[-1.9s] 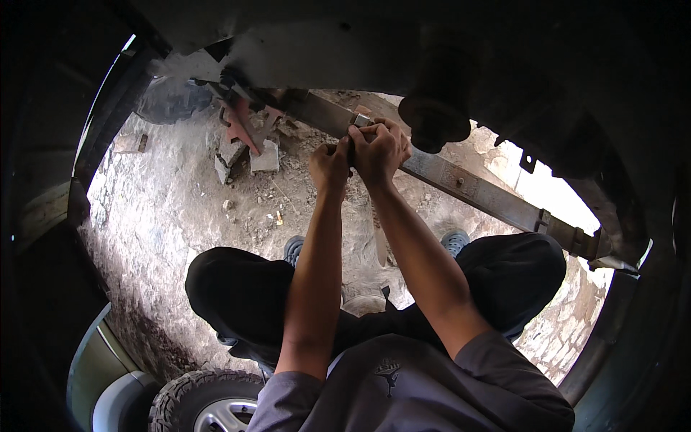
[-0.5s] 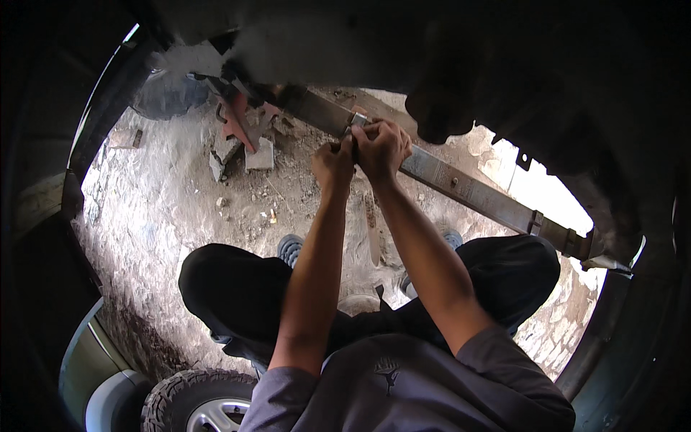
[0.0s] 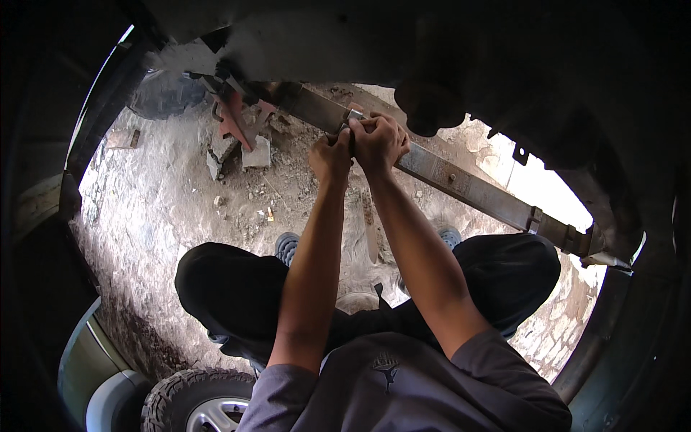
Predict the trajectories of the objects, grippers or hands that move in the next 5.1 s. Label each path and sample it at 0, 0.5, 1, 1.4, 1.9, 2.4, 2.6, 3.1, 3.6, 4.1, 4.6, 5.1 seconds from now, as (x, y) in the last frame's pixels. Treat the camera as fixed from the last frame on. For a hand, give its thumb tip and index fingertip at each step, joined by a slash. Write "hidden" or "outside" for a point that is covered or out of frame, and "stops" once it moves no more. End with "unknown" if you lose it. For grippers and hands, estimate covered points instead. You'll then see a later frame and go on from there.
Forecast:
small brown piece of sandpaper: (342, 136) (352, 162) (353, 182) (353, 179) (355, 173) (328, 151) (353, 149) (360, 154) (360, 153) (348, 162) (344, 160) (343, 147)
left hand: (344, 133)/(342, 146) (347, 148)/(349, 162) (348, 173)/(350, 178) (344, 171)/(344, 175) (360, 175)/(352, 159) (336, 153)/(335, 152) (343, 137)/(349, 140) (324, 124)/(342, 124) (319, 120)/(339, 123) (338, 151)/(344, 145) (332, 160)/(344, 162) (337, 142)/(346, 144)
right hand: (355, 125)/(363, 123) (355, 139)/(365, 139) (359, 162)/(359, 160) (357, 167)/(357, 162) (364, 158)/(363, 154) (367, 154)/(360, 155) (377, 151)/(365, 151) (412, 150)/(392, 145) (425, 159)/(404, 151) (390, 159)/(385, 154) (346, 170)/(349, 164) (362, 173)/(360, 165)

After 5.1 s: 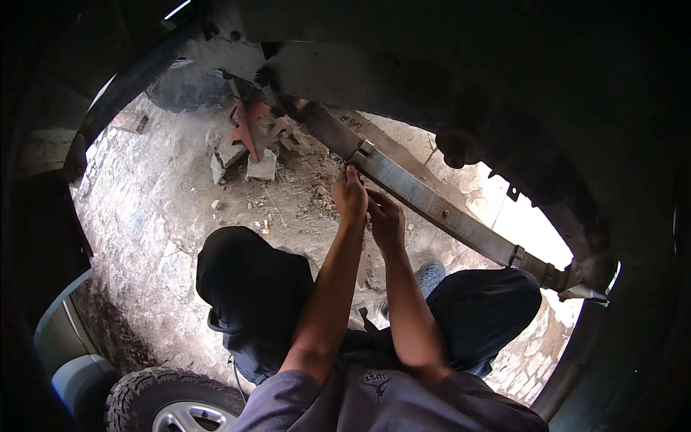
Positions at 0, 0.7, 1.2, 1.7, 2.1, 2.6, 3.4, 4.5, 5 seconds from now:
small brown piece of sandpaper: (352, 173) (358, 169) (367, 200) (365, 172) (364, 164) (350, 160) (352, 158) (345, 161) (360, 161)
left hand: (348, 167)/(355, 171) (356, 164)/(359, 177) (357, 197)/(363, 203) (362, 198)/(368, 195) (342, 189)/(348, 183) (339, 185)/(349, 179) (335, 189)/(347, 185) (333, 192)/(345, 186) (336, 195)/(342, 181)
right hand: (368, 199)/(366, 191) (385, 198)/(382, 190) (373, 201)/(373, 197) (366, 176)/(371, 171) (353, 167)/(365, 162) (346, 164)/(361, 159) (350, 162)/(356, 153) (343, 166)/(359, 158) (351, 167)/(366, 159)

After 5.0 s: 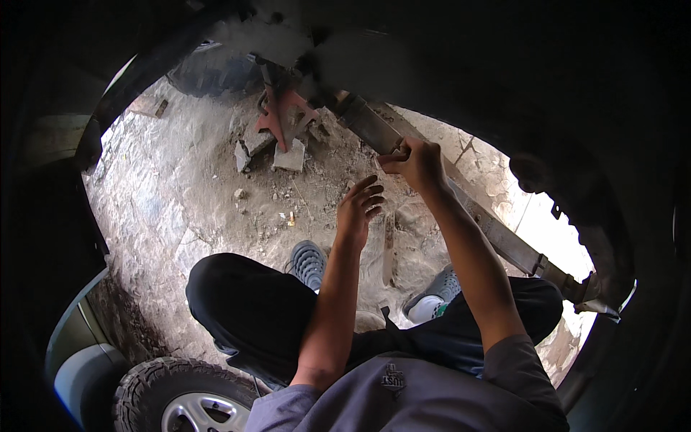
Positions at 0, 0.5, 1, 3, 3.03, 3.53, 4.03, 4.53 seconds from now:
small brown piece of sandpaper: (393, 158) (397, 154) (389, 157) (378, 177) (379, 177) (379, 169) stops
left hand: (367, 191)/(373, 177) (368, 183)/(372, 170) (373, 176)/(380, 169) (387, 164)/(384, 171) (388, 163)/(385, 170) (391, 159)/(389, 169) (395, 160)/(393, 167) (393, 162)/(390, 159)
right hand: (383, 164)/(399, 156) (386, 162)/(404, 155) (384, 164)/(398, 149) (414, 209)/(414, 202) (414, 210)/(414, 203) (409, 203)/(411, 196) (412, 202)/(413, 195) (429, 155)/(434, 150)

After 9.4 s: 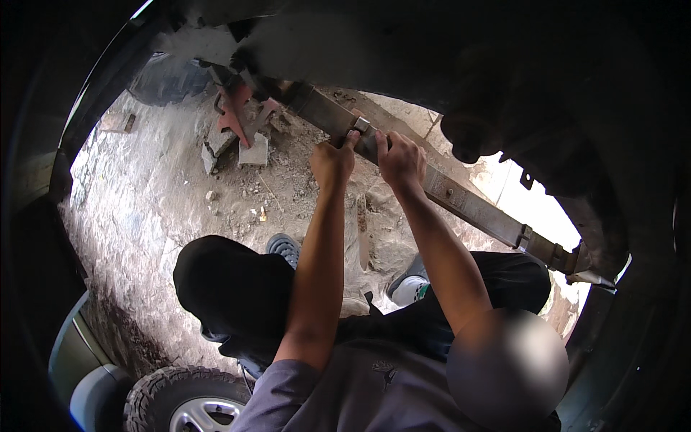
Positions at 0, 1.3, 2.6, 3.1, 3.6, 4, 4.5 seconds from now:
small brown piece of sandpaper: (339, 140) (334, 140) (333, 148) (333, 153) (339, 164) (341, 157) (332, 159)
left hand: (358, 129)/(340, 148) (350, 133)/(334, 153) (347, 137)/(342, 143) (344, 142)/(339, 146) (339, 158)/(343, 156) (335, 144)/(345, 147) (335, 150)/(338, 148)

